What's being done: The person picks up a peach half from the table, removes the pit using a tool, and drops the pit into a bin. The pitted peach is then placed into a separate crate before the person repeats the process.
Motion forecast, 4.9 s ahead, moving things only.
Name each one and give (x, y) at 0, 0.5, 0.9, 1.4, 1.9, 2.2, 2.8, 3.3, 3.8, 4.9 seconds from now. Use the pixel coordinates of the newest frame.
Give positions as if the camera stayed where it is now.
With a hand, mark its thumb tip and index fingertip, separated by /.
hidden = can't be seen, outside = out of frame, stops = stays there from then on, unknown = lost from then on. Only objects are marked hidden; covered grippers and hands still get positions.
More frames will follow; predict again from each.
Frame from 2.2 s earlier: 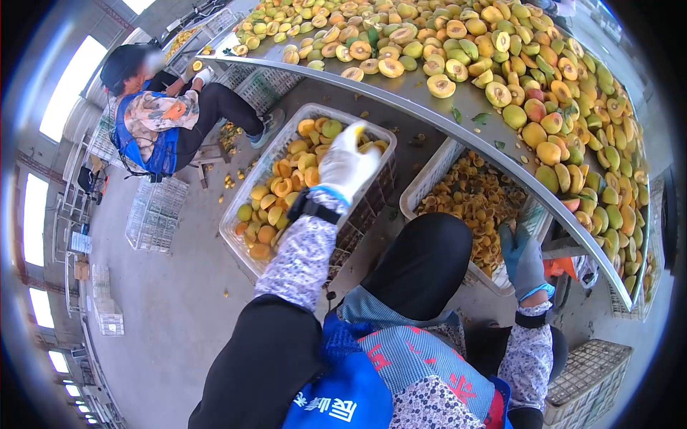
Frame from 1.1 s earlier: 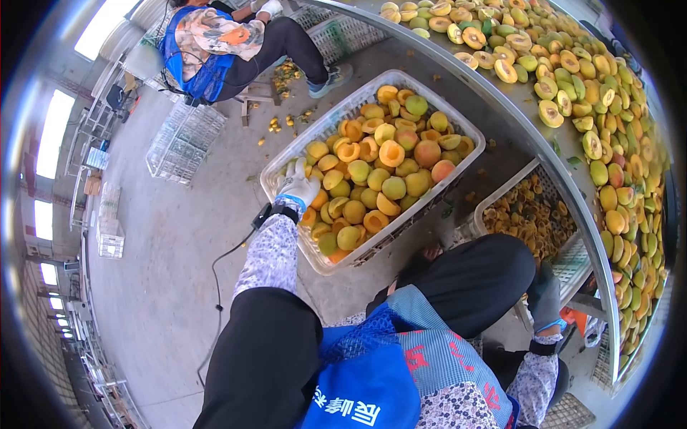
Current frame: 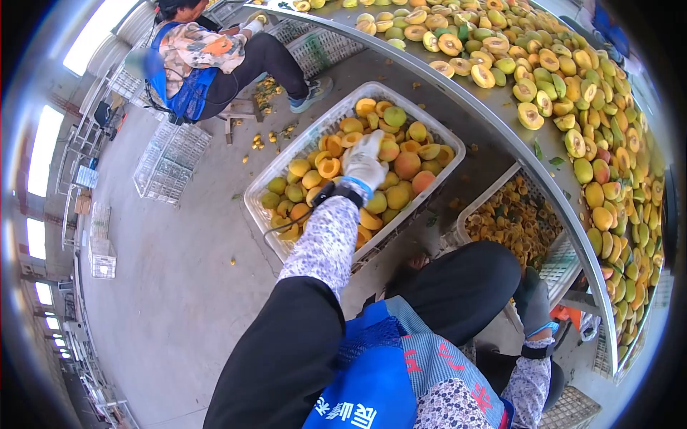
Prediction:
metal loop pitting tool: hidden hidden hidden hidden hidden hidden hidden (604, 282) (626, 262) (582, 255)
yellow peach half: hidden hidden hidden hidden hidden hidden (619, 191) (606, 150) (617, 258) (602, 249)
left hand: (385, 167)/(377, 134) (298, 175)/(293, 155) (307, 180)/(290, 165) (422, 143)/(410, 135) (621, 165)/(612, 145) (622, 170)/(611, 155) (623, 192)/(624, 186) (610, 135)/(611, 136) (629, 245)/(627, 241) (615, 209)/(612, 234)
right hand: (515, 279)/(519, 279) (512, 277)/(515, 273) (527, 269)/(531, 270) (542, 283)/(545, 289) (556, 286)/(556, 290) (552, 295)/(553, 296) (559, 293)/(558, 291) (600, 285)/(597, 287) (619, 262)/(611, 260) (578, 259)/(572, 249)

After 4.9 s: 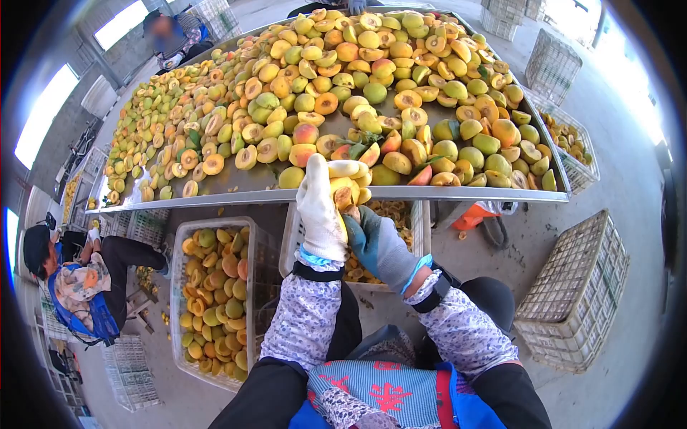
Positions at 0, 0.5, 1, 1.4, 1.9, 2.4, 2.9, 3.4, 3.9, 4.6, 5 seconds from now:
metal loop pitting tool: (352, 210) (351, 216) (355, 225) (357, 231) (367, 219) (367, 203) (356, 182) (354, 195) (357, 203) (363, 206) (345, 212)
yellow-green peach half: (291, 178) (291, 178) (291, 178) (291, 178) (297, 177) (291, 166) (348, 173) (349, 185) (351, 194) (359, 198) (347, 202)
left hand: (310, 158)/(347, 167) (318, 157)/(353, 175) (200, 224)/(201, 226) (217, 196)/(207, 193) (303, 169)/(284, 163) (300, 160)/(285, 142) (320, 158)/(345, 141) (326, 164)/(351, 156) (322, 172)/(352, 162) (334, 164)/(370, 160) (325, 166)/(355, 158)
right hand: (344, 221)/(341, 216) (357, 215)/(356, 246) (369, 246)/(380, 243) (353, 243)/(367, 242) (363, 231)/(376, 231) (364, 220)/(371, 221) (352, 199)/(356, 202) (355, 212)/(358, 206) (351, 219)/(348, 217) (359, 221)/(355, 224) (349, 222)/(348, 258)

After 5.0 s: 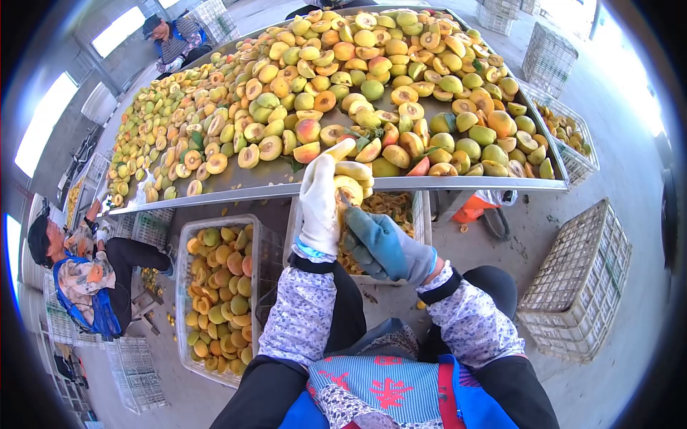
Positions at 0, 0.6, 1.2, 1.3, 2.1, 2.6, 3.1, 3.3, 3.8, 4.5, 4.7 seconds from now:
metal loop pitting tool: (345, 201) (344, 216) (357, 213) (359, 213) (370, 210) (355, 205) (363, 204) (358, 203) (347, 209) (348, 220) (348, 219)
yellow-green peach half: (347, 192) (353, 195) (285, 198) (253, 223) hidden hidden hidden hidden hidden hidden hidden
yellow peach half: hidden hidden hidden hidden hidden (248, 160) (341, 196) (321, 205) (341, 203) (340, 211) (339, 213)
left hand: (324, 157)/(353, 149) (335, 161)/(370, 163) (254, 179)/(268, 172) (231, 219)/(238, 210) (260, 150)/(242, 142) (233, 155)/(244, 142) (352, 195)/(346, 183) (315, 181)/(323, 165) (308, 181)/(329, 159) (304, 176)/(341, 169) (305, 172)/(345, 167)
right hand: (348, 209)/(349, 245) (356, 212)/(351, 244) (364, 234)/(378, 237) (365, 233)/(380, 233) (372, 221)/(384, 232) (364, 208)/(357, 238) (367, 208)/(363, 239) (363, 213)/(359, 242) (348, 227)/(359, 224) (344, 234)/(340, 241) (346, 233)/(341, 249)

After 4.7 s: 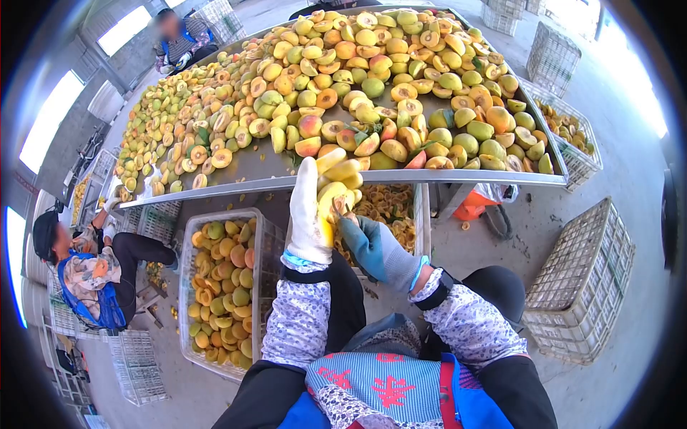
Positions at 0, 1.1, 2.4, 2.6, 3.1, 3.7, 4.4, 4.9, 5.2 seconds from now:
metal loop pitting tool: (343, 209) (365, 215) (348, 198) (346, 184) (350, 180) (341, 207) (335, 204) (367, 226) (352, 213)
yellow peach half: (335, 202) (244, 229) hidden hidden hidden hidden hidden hidden hidden
yellow-green peach half: hidden hidden (273, 149) (278, 141) (343, 168) (337, 189) (342, 188) (284, 186) hidden
left hand: (302, 162)/(341, 159) (217, 208)/(237, 199) (274, 138)/(266, 134) (267, 144)/(266, 129) (312, 150)/(341, 139) (327, 151)/(354, 169) (328, 153)/(355, 176) (254, 168)/(278, 159) (219, 213)/(213, 207)
right hand: (341, 221)/(337, 238) (361, 224)/(372, 227) (346, 210)/(355, 210) (342, 198)/(348, 201) (346, 194)/(347, 191) (338, 215)/(342, 235) (340, 209)/(346, 245) (359, 227)/(371, 231) (351, 223)/(361, 221)

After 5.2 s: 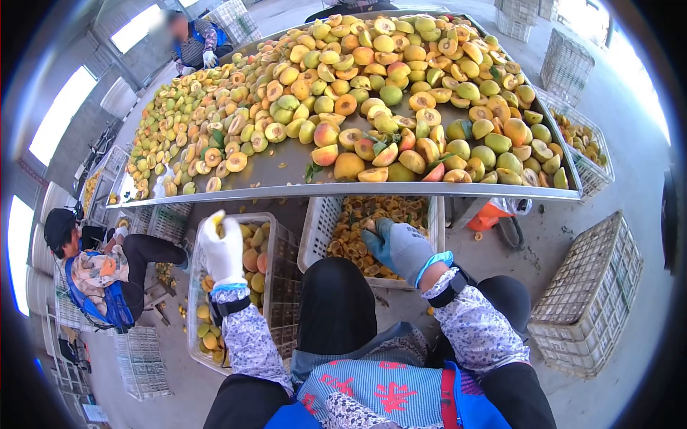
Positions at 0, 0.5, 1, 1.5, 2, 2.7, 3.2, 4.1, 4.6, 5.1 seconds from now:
metal loop pitting tool: (369, 224) (377, 207) (436, 168) hidden hidden (443, 169) (387, 185) (374, 203) (368, 210) (347, 212)
yellow peach half: hidden (323, 148) (398, 171) (549, 166) (538, 169) stops
orange peach half: hidden hidden hidden hidden hidden (420, 168) (385, 175) (378, 194) (370, 203) (349, 200)
left hand: (234, 218)/(227, 212) (334, 151)/(322, 134) (410, 191)/(408, 143) (555, 170)/(554, 148) (533, 143)/(525, 124) (406, 150)/(413, 126) (353, 153)/(384, 140) (360, 156)/(390, 170) (351, 162)/(381, 179) (321, 166)/(352, 174)
right hand: (368, 234)/(377, 232) (375, 216)/(381, 219) (423, 174)/(407, 200) (439, 204)/(429, 212) (413, 219)/(398, 208) (426, 176)/(416, 173) (386, 201)/(386, 201) (377, 213)/(373, 245) (377, 216)/(380, 257) (353, 221)/(355, 260)

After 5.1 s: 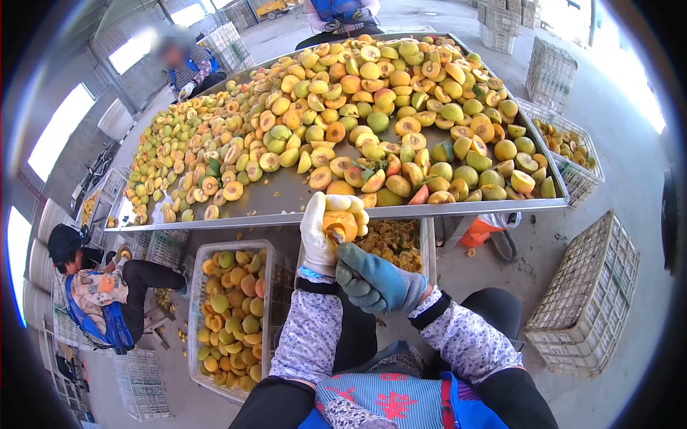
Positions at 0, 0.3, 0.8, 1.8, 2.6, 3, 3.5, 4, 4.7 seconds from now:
metal loop pitting tool: (337, 237) (367, 248) (366, 240) (381, 208) (366, 229) (357, 228) (368, 237) (379, 220) (369, 227)
orange peach half: (339, 226) (279, 228) hidden hidden hidden hidden hidden hidden hidden
yellow-orange peach half: (339, 191) (339, 191) (340, 186) (373, 203) (369, 218) (362, 220) hidden hidden hidden
yellow-orange peach half: hidden hidden hidden hidden (348, 183) (348, 183) (348, 183) (346, 172) (372, 219)
left hand: (312, 195)/(341, 202) (248, 211)/(268, 201) (341, 188)/(332, 180) (335, 181)/(373, 173) (344, 188)/(374, 195) (329, 187)/(360, 189) (234, 234)/(230, 232) (352, 168)/(343, 159) (334, 188)/(371, 187)
right hand: (343, 245)/(347, 281) (360, 254)/(371, 257) (363, 248)/(372, 249) (377, 225)/(375, 224) (364, 236)/(363, 265) (365, 242)/(372, 279) (367, 246)/(375, 247) (374, 232)/(377, 232) (368, 239)/(363, 246)

